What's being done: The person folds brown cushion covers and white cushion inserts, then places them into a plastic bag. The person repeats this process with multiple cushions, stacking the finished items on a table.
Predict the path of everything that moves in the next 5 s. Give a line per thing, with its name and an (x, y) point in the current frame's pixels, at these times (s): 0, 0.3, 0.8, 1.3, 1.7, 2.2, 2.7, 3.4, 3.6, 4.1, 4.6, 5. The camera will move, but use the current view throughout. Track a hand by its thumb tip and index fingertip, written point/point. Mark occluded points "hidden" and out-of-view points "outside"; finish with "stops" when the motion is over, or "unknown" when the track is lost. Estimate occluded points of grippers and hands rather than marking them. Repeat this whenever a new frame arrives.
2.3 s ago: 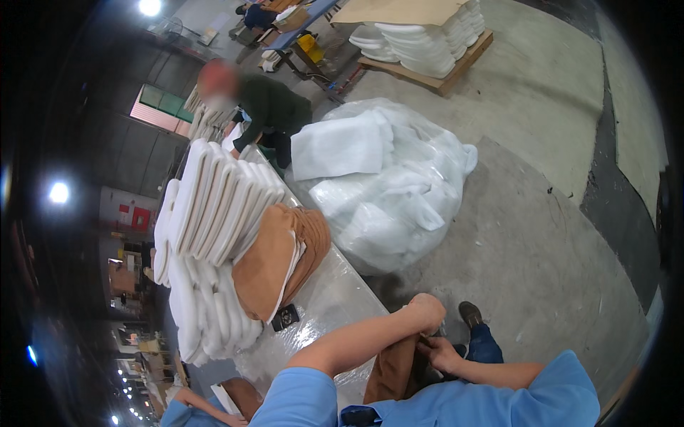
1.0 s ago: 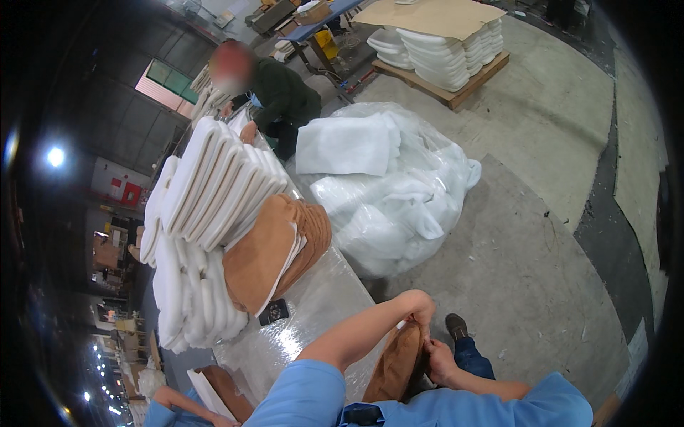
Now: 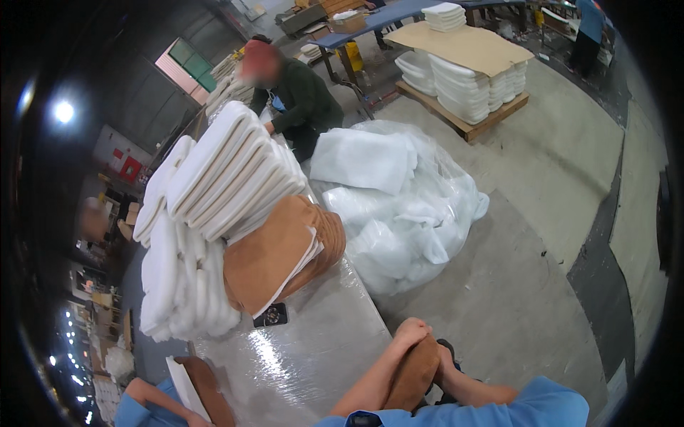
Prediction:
brown fabric-covered cushion: (410, 379) (431, 378) (440, 380) (427, 387) (429, 390) (429, 389) (423, 394) (406, 390) (400, 390) (409, 399) (424, 401) (423, 393)
left hand: (435, 327)/(427, 333) (448, 329)/(443, 332) (442, 326)/(441, 333) (432, 329)/(431, 339) (429, 331)/(426, 344) (430, 333)/(426, 343) (421, 336)/(420, 345) (407, 333)/(405, 344) (408, 332)/(407, 347) (440, 342)/(438, 355) (441, 335)/(437, 350) (427, 331)/(421, 341)

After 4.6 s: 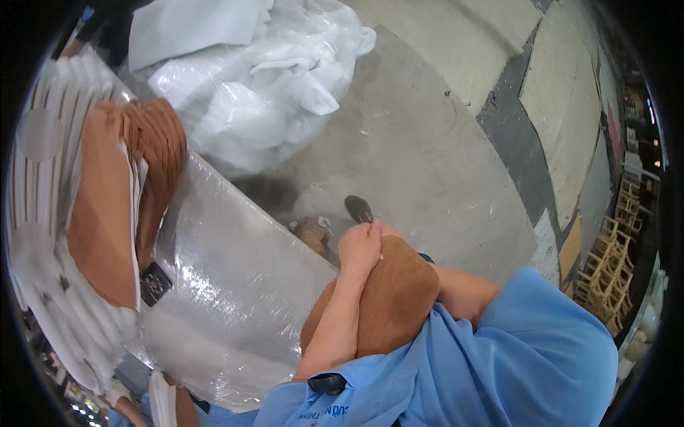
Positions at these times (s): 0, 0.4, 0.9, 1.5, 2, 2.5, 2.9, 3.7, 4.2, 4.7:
brown fabric-covered cushion: (383, 304) (376, 294) (364, 312) (356, 305) (307, 318) (243, 333) (308, 337) (352, 306) (368, 294) (377, 296)
left hand: (376, 219)/(374, 238) (357, 221)/(350, 233) (333, 304)/(317, 300) (286, 348)/(293, 344) (263, 379)/(252, 358) (275, 329)/(286, 309) (312, 311)/(319, 304) (338, 254)/(340, 258) (340, 234)/(340, 239) (354, 218)/(353, 234)
right hand: (366, 219)/(358, 235) (366, 211)/(357, 226) (353, 246)/(362, 230) (346, 240)/(361, 229) (340, 244)/(340, 256) (281, 328)/(259, 274) (345, 322)/(336, 293) (380, 253)/(371, 250) (376, 249)/(368, 250) (363, 264)/(356, 266)

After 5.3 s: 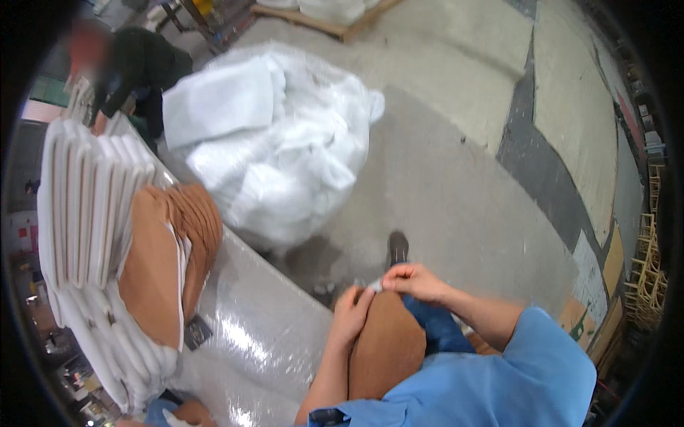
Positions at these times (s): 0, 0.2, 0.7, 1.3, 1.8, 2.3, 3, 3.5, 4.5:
brown fabric-covered cushion: (382, 352) (383, 347) (391, 333) (394, 324) (388, 320) (395, 321) (396, 325) (397, 351) (379, 363)
left hand: (369, 289)/(369, 293) (372, 286)/(374, 289) (370, 284)/(379, 285) (372, 280)/(383, 281) (365, 280)/(362, 284) (367, 278)/(367, 285) (373, 283)/(370, 292) (366, 284)/(365, 296) (350, 345)/(341, 343)
right hand: (384, 282)/(382, 285) (381, 283)/(382, 286) (382, 281)/(386, 285) (371, 278)/(381, 283) (368, 276)/(376, 282) (371, 287)/(375, 289) (373, 280)/(376, 285) (373, 291)/(373, 298) (380, 279)/(381, 288)

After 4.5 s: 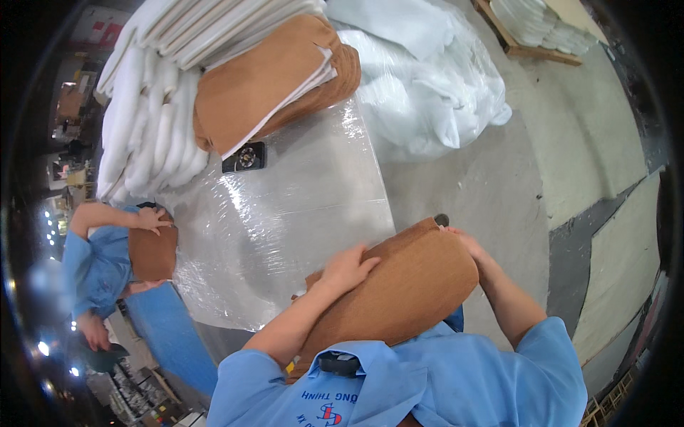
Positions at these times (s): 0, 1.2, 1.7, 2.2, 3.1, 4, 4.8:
brown fabric-covered cushion: (385, 294) (389, 271) (387, 296) (392, 294) (391, 295) (313, 301) (366, 279)
left hand: (377, 259)/(367, 254) (323, 259)/(322, 261) (313, 327)/(323, 332) (324, 318)/(335, 326) (317, 309)/(334, 315) (302, 325)/(275, 279) (431, 223)/(424, 222)
right hand: (438, 223)/(431, 233) (410, 214)/(418, 209) (440, 217)/(442, 219) (437, 214)/(445, 221) (422, 223)/(432, 231) (383, 247)/(381, 223) (407, 251)/(402, 254)

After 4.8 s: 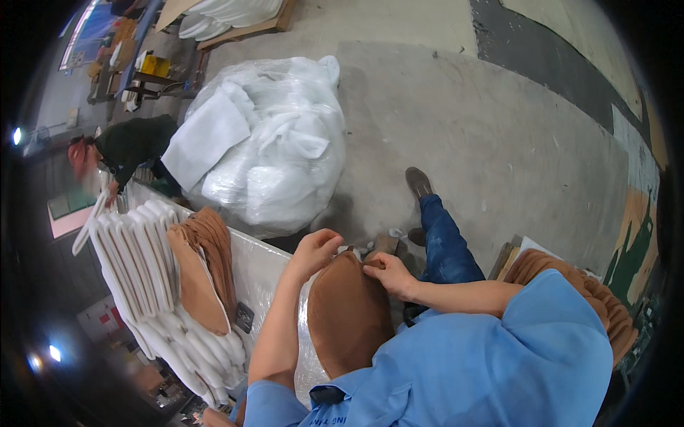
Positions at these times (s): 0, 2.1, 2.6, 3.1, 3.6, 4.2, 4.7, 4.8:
brown fabric-covered cushion: (348, 318) (404, 296) (399, 275) (400, 270) (385, 297) (415, 275) (393, 293) (387, 298)
left hand: (339, 240)/(340, 242) (370, 236)/(376, 248) (369, 229)/(377, 237) (369, 227)/(373, 232) (365, 313)/(369, 292) unknown
right hand: (363, 266)/(366, 269) (375, 229)/(378, 242) (377, 204)/(374, 221) (368, 209)/(371, 223) (370, 241)/(390, 247) (372, 252)/(403, 234) (363, 271)/(362, 264) (354, 273)/(352, 270)

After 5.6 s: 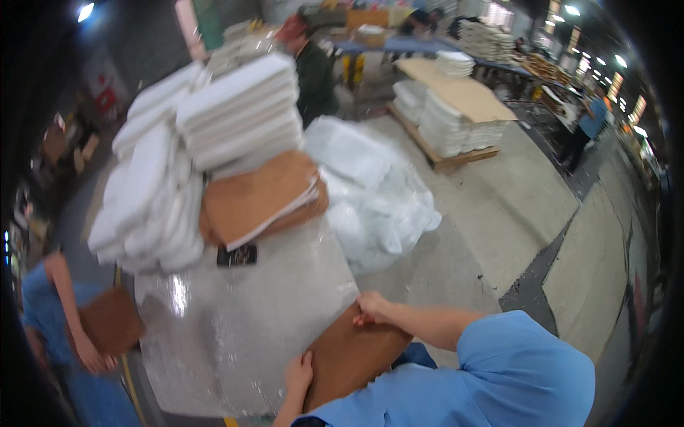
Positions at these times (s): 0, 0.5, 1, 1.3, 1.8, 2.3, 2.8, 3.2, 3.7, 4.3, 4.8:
brown fabric-covered cushion: (351, 358) (358, 365) (359, 367) (360, 362) (351, 372) (351, 367) (341, 351) (328, 341) (328, 291) (333, 322) (331, 325)
left hand: (310, 352)/(306, 358) (313, 352)/(311, 362) (310, 361)/(308, 370) (308, 358)/(306, 365) (292, 413)/(298, 406) (280, 397)/(296, 388) (260, 378)/(286, 376) (234, 365)/(249, 357) (287, 290)/(294, 282) (299, 311)/(297, 323) (293, 315)/(293, 323)
right hand: (358, 297)/(354, 304) (362, 299)/(363, 308) (370, 298)/(372, 305) (368, 296)/(370, 304) (406, 305)/(402, 309) (389, 307)/(386, 322) (391, 290)/(390, 287) (346, 330)/(335, 307) (369, 296)/(362, 283) (330, 314)/(329, 284) (351, 291)/(351, 281)

